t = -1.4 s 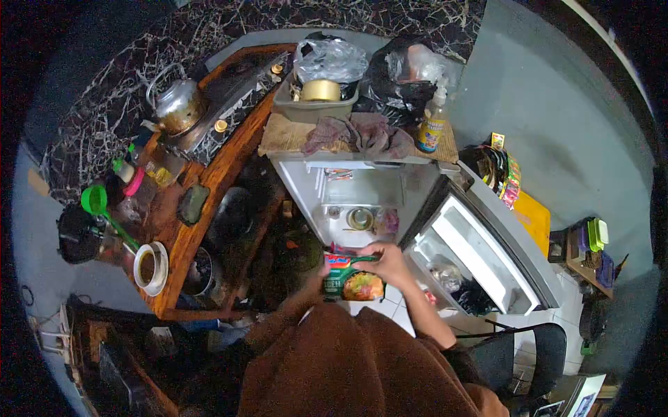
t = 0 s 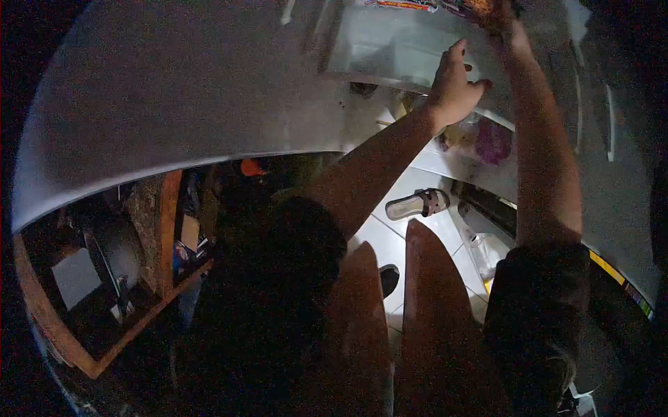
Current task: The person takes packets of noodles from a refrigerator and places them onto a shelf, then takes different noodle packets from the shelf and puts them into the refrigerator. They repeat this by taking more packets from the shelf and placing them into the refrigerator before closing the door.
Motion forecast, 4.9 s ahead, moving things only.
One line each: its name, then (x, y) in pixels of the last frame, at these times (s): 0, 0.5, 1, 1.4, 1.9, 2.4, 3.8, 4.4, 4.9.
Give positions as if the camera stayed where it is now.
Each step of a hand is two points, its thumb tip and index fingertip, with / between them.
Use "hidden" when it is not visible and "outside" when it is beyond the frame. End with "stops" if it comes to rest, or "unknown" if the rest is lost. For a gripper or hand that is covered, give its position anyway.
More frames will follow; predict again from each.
gray refrigerator door: (600, 308) (600, 308) (600, 308) (600, 308) (588, 327) hidden hidden hidden hidden
green noodle packet: (478, 8) (507, 12) (593, 42) hidden hidden hidden hidden hidden hidden
left hand: (487, 84)/(459, 39) (420, 152)/(400, 115) (453, 315)/(453, 263) unknown
right hand: (507, 4)/(495, 3) (505, 43)/(501, 40) (468, 343)/(505, 299) unknown

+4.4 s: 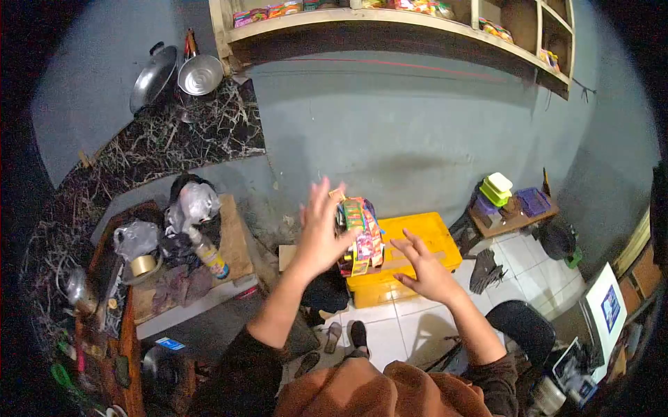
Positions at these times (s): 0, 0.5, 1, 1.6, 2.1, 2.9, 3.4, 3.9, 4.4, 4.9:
purple noodle packet: (250, 17) (250, 17) (250, 17) (250, 17) (253, 17) (286, 38) (320, 231) (280, 329) outside (162, 398)
green noodle packet: (322, 4) (322, 4) (322, 4) (322, 4) (316, 6) (320, 12) (337, 193) (278, 253) (224, 396) (150, 343)
left hand: (356, 231)/(341, 187) (298, 25)/outside outside (256, 11)/(251, 2) (244, 25)/(248, 6) (279, 44)/(263, 38) (326, 222)/(315, 224) (285, 336)/(283, 325) outside (158, 403)/(160, 397)
right hand: (398, 277)/(396, 242) (345, 38)/(334, 21) outside outside (319, 11)/(318, 4) outside (347, 178)/(340, 177) (290, 244)/(280, 250) (239, 403)/(222, 387) (155, 351)/(151, 338)

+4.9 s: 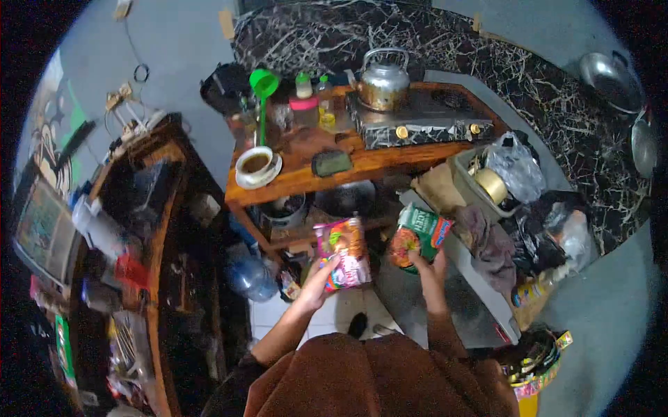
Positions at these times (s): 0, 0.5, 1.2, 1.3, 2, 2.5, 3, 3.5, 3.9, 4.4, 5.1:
gray refrigerator door: (457, 287) (457, 287) (440, 323) (436, 333) (426, 391) (440, 356) stops
purple noodle packet: (342, 253) (406, 194) (362, 241) (359, 254) (388, 277) (379, 293) (395, 304) hidden hidden hidden hidden
green noodle packet: (420, 239) (434, 209) (399, 265) (399, 297) outside (373, 324) (392, 323) (444, 290) (467, 274) hidden hidden
left hand: (336, 258)/(343, 252) (398, 179)/(412, 185) (357, 225)/(369, 239) (355, 238)/(364, 254) (374, 273)/(389, 262) (385, 294)/(388, 308) (402, 306)/(399, 314) (442, 292)/(446, 284) (467, 261)/(466, 261) (467, 267)/(464, 270) (465, 272)/(472, 268)
right hand: (414, 249)/(424, 233) (435, 210)/(446, 209) (398, 270)/(408, 269) (399, 302)/(410, 302) outside (383, 339)/(397, 337) (407, 328)/(410, 331) (448, 297)/(445, 295) (479, 282)/(477, 276) (481, 269)/(480, 267) (484, 274)/(484, 272)

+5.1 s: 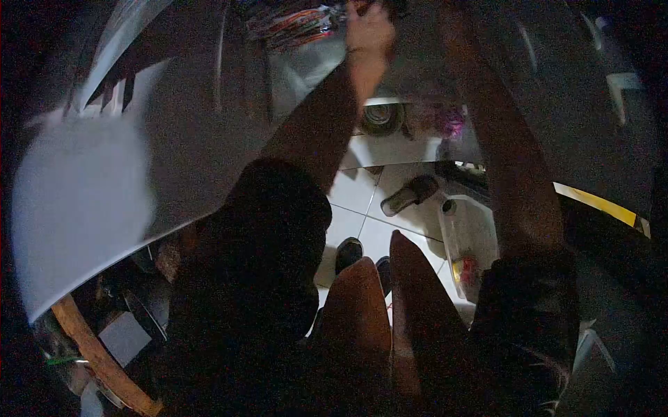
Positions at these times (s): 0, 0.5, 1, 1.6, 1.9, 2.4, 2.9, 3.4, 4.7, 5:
gray refrigerator door: (584, 287) (584, 287) (584, 287) (603, 351) (603, 383) hidden hidden hidden hidden hidden
left hand: (383, 22)/(385, 2) (385, 150)/(376, 124) (429, 346)/(432, 326) unknown
right hand: outside (394, 109)/(411, 90) (431, 337)/(472, 304) unknown

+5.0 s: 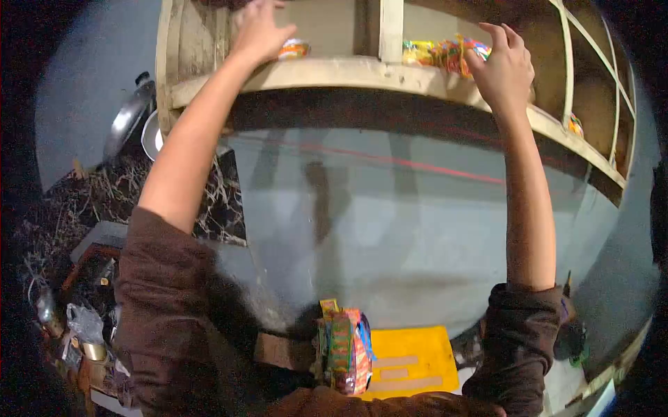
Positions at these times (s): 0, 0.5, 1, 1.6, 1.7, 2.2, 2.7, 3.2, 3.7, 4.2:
white and orange noodle packet: (289, 49) (281, 56) (281, 39) (294, 297) (287, 334) outside hidden hidden hidden hidden
yellow noodle packet: (478, 55) (501, 70) (485, 29) (404, 254) (390, 291) (266, 410) outside hidden (103, 407) (102, 416)
left hand: (291, 25)/(280, 0) (289, 71)/(293, 43) (278, 48)/(280, 13) (305, 305)/(276, 281) (289, 342)/(273, 322) outside unknown
right hand: (470, 48)/(488, 25) (457, 57)/(473, 45) (459, 37)/(464, 30) (387, 308)/(395, 320) (381, 331)/(392, 342) (284, 413)/(279, 397) outside unknown

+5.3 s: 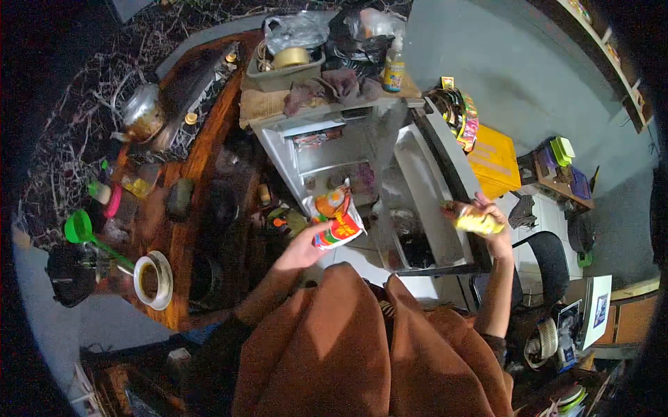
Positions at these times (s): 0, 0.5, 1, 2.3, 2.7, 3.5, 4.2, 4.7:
gray refrigerator door: (428, 193) (455, 185) (455, 185) (455, 185) (455, 185) (455, 185) (455, 185) (448, 185)
white and orange noodle packet: (334, 217) (359, 245) (335, 234) hidden hidden hidden hidden hidden
yellow noodle packet: (473, 219) (403, 249) (364, 224) (357, 143) (353, 135) hidden hidden hidden
left hand: (328, 224)/(337, 220) (378, 225)/(386, 229) (341, 211)/(357, 221) (360, 141)/(358, 140) (359, 140)/(357, 139) (346, 180)/(341, 176) (353, 204)/(350, 195) (356, 224)/(358, 208)
right hand: (476, 228)/(480, 209) (422, 240)/(421, 240) (379, 215)/(369, 219) (363, 142)/(362, 141) (359, 136)/(358, 135) (354, 171)/(355, 168) (381, 197)/(387, 191) (490, 196)/(511, 189)

